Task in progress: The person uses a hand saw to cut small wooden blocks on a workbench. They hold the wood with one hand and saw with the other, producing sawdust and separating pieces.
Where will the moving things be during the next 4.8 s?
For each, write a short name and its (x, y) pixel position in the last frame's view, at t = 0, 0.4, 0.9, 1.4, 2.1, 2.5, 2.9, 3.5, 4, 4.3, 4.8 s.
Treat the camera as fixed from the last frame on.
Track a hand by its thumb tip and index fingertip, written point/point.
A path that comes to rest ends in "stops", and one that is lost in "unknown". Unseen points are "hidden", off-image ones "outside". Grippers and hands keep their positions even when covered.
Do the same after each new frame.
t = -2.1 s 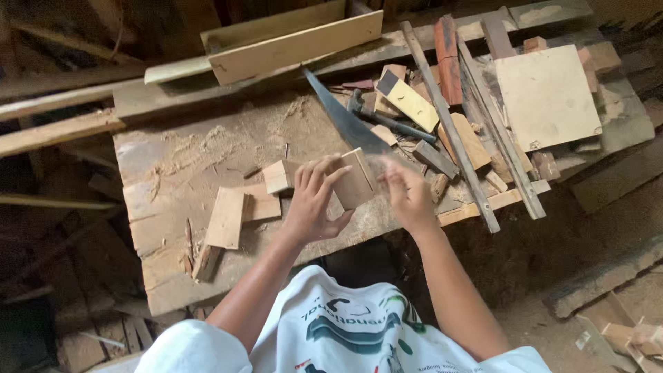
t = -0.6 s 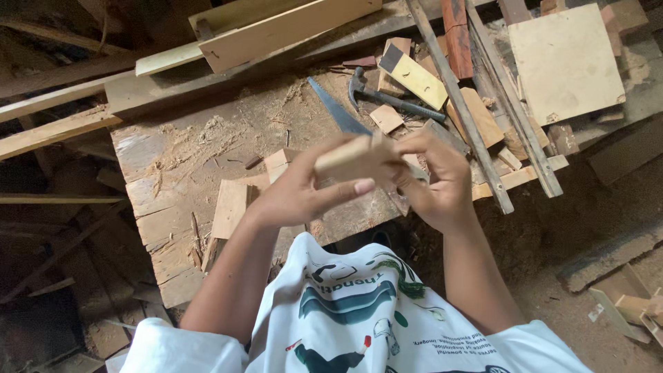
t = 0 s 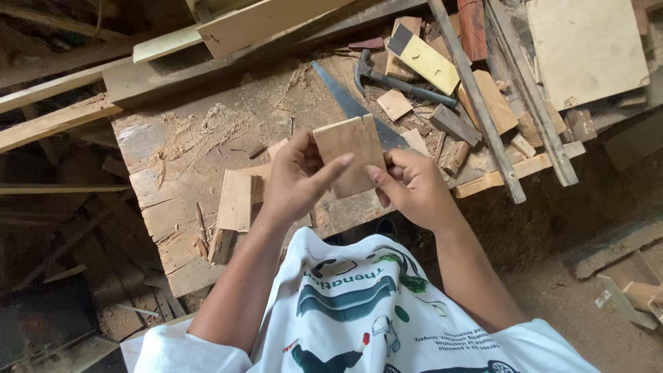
hand saw with wooden handle: (379, 128) (379, 128) (379, 128) (373, 130) (375, 133) (377, 167) (364, 187) (370, 181) (367, 188) stops
small square wooden block with saw cut: (349, 155) (345, 154) (340, 155) (338, 174) (346, 178) (352, 184) (351, 180) (355, 176) (353, 174) stops
left hand: (347, 162)/(334, 149) (349, 157)/(341, 139) (344, 157)/(333, 149) (336, 180)/(320, 174) (342, 203)/(338, 166) (347, 197)/(346, 169) (350, 174)/(345, 165) (352, 167)/(349, 161) (350, 161)/(347, 157) stops
right hand: (370, 172)/(370, 176) (368, 164)/(372, 173) (358, 166)/(365, 174) (390, 179)/(408, 158) (386, 181)/(387, 171) (386, 214)/(377, 213) (379, 237)/(370, 235) (384, 238)/(378, 228) (381, 235)/(375, 223) (381, 229)/(372, 218) (376, 228)/(373, 217)

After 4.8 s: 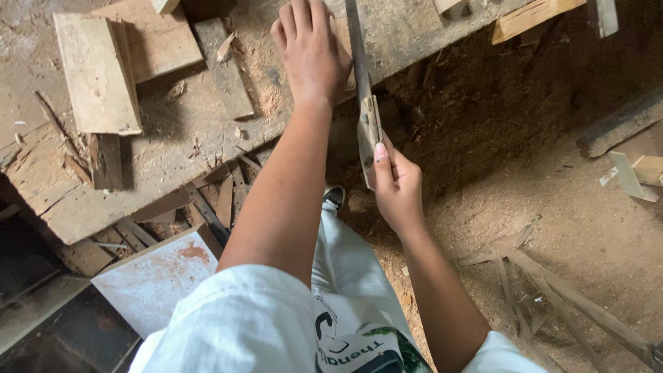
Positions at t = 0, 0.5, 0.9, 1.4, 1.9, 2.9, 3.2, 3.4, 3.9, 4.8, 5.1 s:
hand saw with wooden handle: (362, 73) (363, 97) (362, 116) (361, 159) (366, 151) (362, 49) (360, 49) (358, 45) (358, 82) (380, 58) (356, 47)
right hand: (377, 148)/(372, 127) (376, 189)/(368, 170) (376, 208)/(365, 191) (374, 254)/(365, 250) (374, 257)/(373, 232) (381, 128)/(369, 104) (380, 127)/(365, 113) (377, 125)/(365, 105) (374, 177)/(366, 157) (392, 152)/(379, 167) (379, 131)/(358, 136)

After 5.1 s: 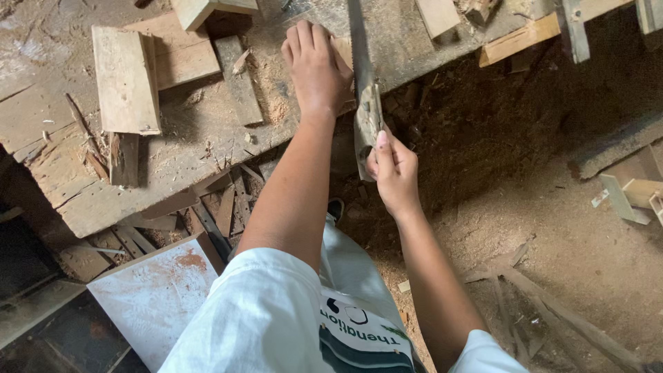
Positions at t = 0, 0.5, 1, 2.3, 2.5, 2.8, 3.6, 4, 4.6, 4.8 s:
hand saw with wooden handle: (362, 64) (363, 80) (369, 178) (365, 76) (363, 99) (364, 121) (380, 103) (360, 54) (363, 134) (371, 172)
right hand: (381, 138)/(361, 143) (378, 158)/(363, 165) (387, 278)/(381, 288) (384, 145)/(367, 155) (383, 183)/(369, 195) (382, 203)/(368, 221) (399, 213)/(396, 186) (384, 126)/(369, 110) (386, 228)/(380, 213) (394, 268)/(387, 257)

